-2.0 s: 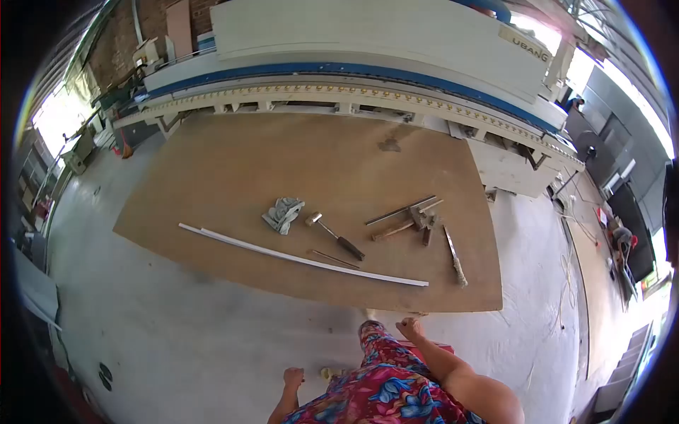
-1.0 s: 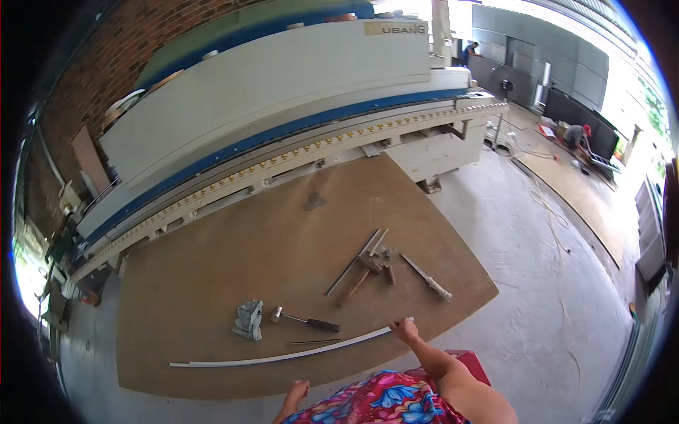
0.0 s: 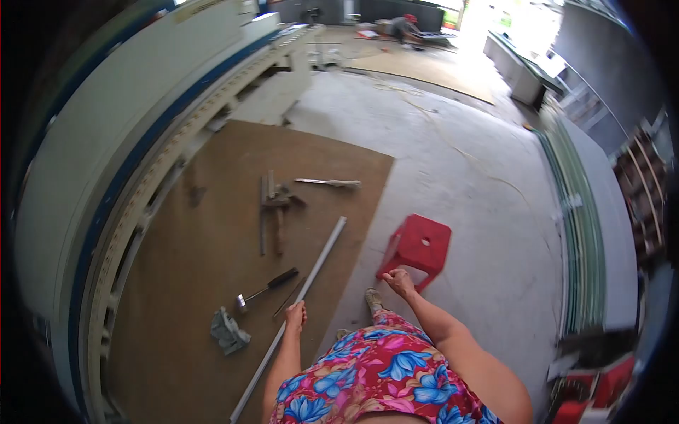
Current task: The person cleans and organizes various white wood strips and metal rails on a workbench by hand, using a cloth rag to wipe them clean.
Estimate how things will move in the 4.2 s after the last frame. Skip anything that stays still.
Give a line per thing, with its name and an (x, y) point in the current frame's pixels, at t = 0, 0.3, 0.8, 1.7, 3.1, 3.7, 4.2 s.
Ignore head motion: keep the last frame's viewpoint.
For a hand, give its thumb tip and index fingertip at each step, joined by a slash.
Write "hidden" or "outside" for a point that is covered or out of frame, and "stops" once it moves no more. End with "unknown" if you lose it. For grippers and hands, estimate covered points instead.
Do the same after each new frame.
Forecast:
left hand: (303, 301)/(303, 309) (328, 304)/(326, 312) (406, 298)/(402, 304) (501, 307)/(498, 307) (603, 357)/(600, 356) (627, 358)/(623, 357) unknown
right hand: (385, 274)/(389, 278) (413, 297)/(415, 302) (477, 319)/(474, 326) (513, 367)/(506, 370) (587, 406)/(580, 411) unknown

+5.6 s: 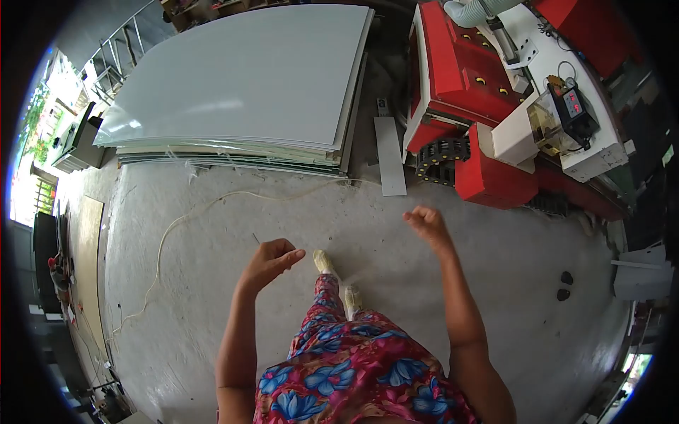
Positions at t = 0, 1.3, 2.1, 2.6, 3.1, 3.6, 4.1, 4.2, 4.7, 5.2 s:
plain grey-white board: (389, 156) (389, 156) (389, 156) (380, 157) (373, 152) stops
left hand: (303, 253)/(293, 262) (389, 201)/(387, 209) (374, 180)/(374, 184) (375, 189)/(376, 192) (359, 178)/(368, 186) (357, 163)/(361, 167) (355, 161)/(358, 165) (354, 160)/(356, 164) (353, 160)/(357, 163) (358, 165)/(362, 171)
right hand: (404, 215)/(415, 226) (405, 185)/(410, 190) (400, 188)/(408, 187) (386, 189)/(388, 194) (376, 174)/(379, 178) (382, 172)/(382, 178) (369, 161)/(371, 157) (370, 161)/(373, 156) (379, 172)/(378, 174) (380, 176)/(382, 178)

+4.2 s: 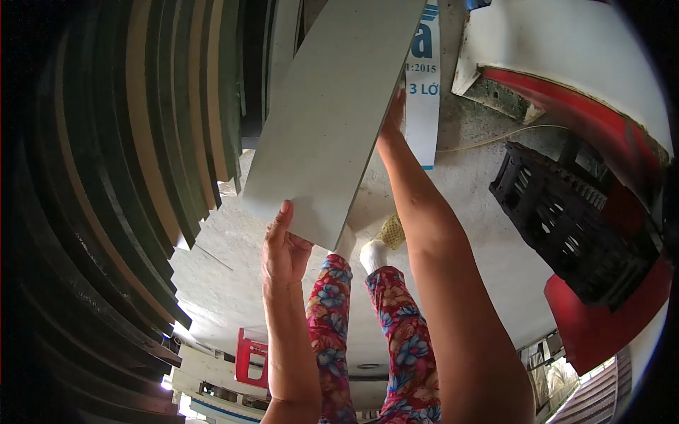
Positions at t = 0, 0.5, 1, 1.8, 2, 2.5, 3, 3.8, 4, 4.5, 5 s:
plain grey-white board: (329, 117) (327, 113) (350, 114) (331, 387) outside outside outside outside outside outside outside
white plank with blue lettering: (423, 83) (423, 83) (423, 83) (448, 106) (480, 168) (487, 390) outside outside outside (220, 423) (247, 419)
small grey angled bracket: hidden (377, 170) (352, 257) outside outside outside outside outside outside outside outside
left hand: (280, 205)/(297, 189) (277, 200)/(298, 184) (303, 201)/(322, 191) (332, 389)/(335, 342) outside/(348, 409) outside outside outside outside/(295, 421) outside/(336, 423) (361, 421)/(357, 418)
right hand: (359, 94)/(370, 73) (383, 164)/(382, 162) (384, 187)/(392, 171) (403, 273)/(455, 249) (417, 333)/(470, 306) (426, 423)/(476, 392) outside outside outside outside outside

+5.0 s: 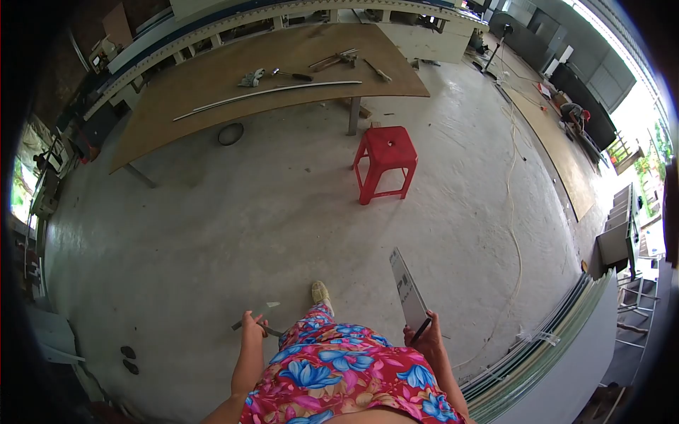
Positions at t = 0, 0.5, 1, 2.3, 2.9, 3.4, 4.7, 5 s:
plain grey-white board: (258, 314) (266, 268) (307, 217) (364, 236) (353, 235) (355, 234) (321, 278) (296, 277)
white plank with blue lettering: (408, 293) (381, 248) (421, 234) (476, 269) (475, 264) (474, 274) (463, 217) (406, 173)
small grey angled bracket: (273, 332) (267, 302) (297, 255) (340, 253) (331, 255) (337, 257) (333, 306) (312, 298)
left hand: (249, 310)/(260, 315) (255, 276)/(259, 283) (292, 221)/(291, 226) (348, 229)/(348, 237) (337, 229)/(339, 240) (342, 228)/(344, 238) (308, 283)/(311, 289) (285, 277)/(291, 283)
right hand: (430, 311)/(413, 319) (410, 268)/(390, 277) (437, 246)/(425, 260) (483, 286)/(479, 293) (482, 276)/(478, 286) (481, 289)/(476, 303) (481, 221)/(481, 227) (448, 180)/(445, 185)

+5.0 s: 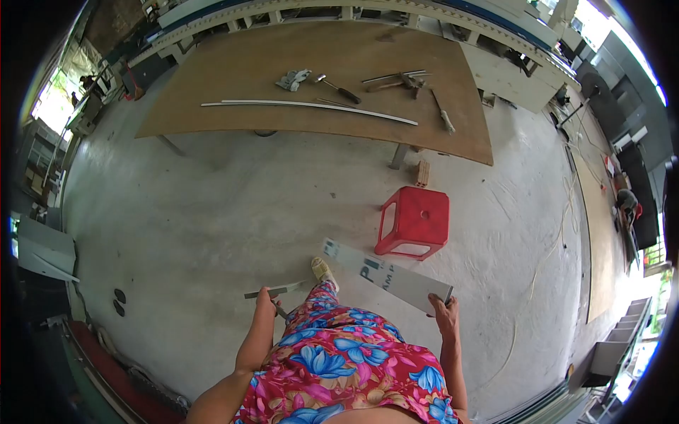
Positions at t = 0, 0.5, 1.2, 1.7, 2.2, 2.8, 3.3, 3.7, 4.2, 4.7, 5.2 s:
plain grey-white board: (277, 289) (261, 245) (260, 210) (281, 189) (297, 170) (307, 159) (315, 149) (322, 155) (353, 170) (387, 164) (388, 180)
white plank with blue lettering: (386, 276) (317, 174) (295, 122) (300, 130) (300, 135) (302, 123) stops
small grey angled bracket: (281, 312) (263, 280) (265, 236) (278, 207) (291, 186) (298, 180) (294, 178) (287, 165) (263, 166) (303, 132) (318, 117)
left hand: (268, 287)/(271, 292) (252, 256)/(254, 260) (251, 220)/(252, 226) (266, 198)/(270, 204) (286, 176)/(288, 185) (299, 166)/(299, 176) (307, 157)/(307, 167) (301, 154)/(307, 154) (259, 159)/(256, 154) (308, 126)/(312, 124) (314, 108)/(316, 109)
right hand: (432, 296)/(429, 296) (385, 188)/(387, 188) (362, 111)/(360, 114) (366, 119)/(367, 127) (368, 135)/(375, 141) (325, 167)/(326, 157) (311, 165)/(313, 162) (328, 159)/(333, 161) (360, 180)/(366, 185) (383, 174)/(388, 177) (374, 185)/(380, 188)

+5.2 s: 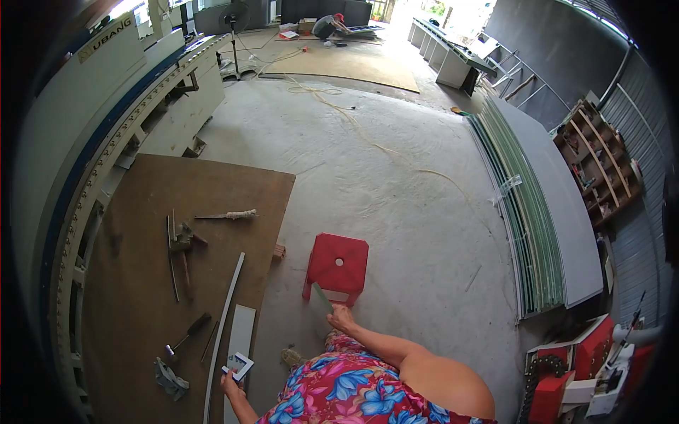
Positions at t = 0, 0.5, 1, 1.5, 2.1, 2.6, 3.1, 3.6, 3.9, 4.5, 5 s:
plain grey-white board: (321, 301) (325, 312) (326, 323) (326, 328) (318, 335) (311, 341) stops
small grey angled bracket: (241, 367) (232, 374) (232, 369) (231, 367) (230, 365) (223, 363) (204, 361) (193, 367) stops
pair of long thin white strips: (220, 334) (220, 334) (220, 334) (220, 334) (220, 334) (220, 334) (220, 334) (220, 334) (220, 334) (201, 364) (201, 365)
left hand: (228, 371)/(229, 368) (220, 375)/(222, 374) (225, 374)/(222, 371) (226, 370)/(225, 368) (223, 370)/(220, 367) (220, 370)/(218, 367) (204, 370)/(203, 369) (193, 378)/(192, 379) (206, 374)/(203, 374) (215, 365)/(209, 362) (223, 365)/(220, 362)
right hand: (328, 315)/(328, 309) (328, 327)/(331, 324) (333, 334)/(336, 332) (335, 339)/(337, 337) (335, 343)/(341, 339) (333, 345)/(338, 342) (331, 347)/(336, 343) (331, 349)/(338, 345) (332, 349)/(338, 344) (333, 350)/(339, 347) (332, 338)/(339, 335)

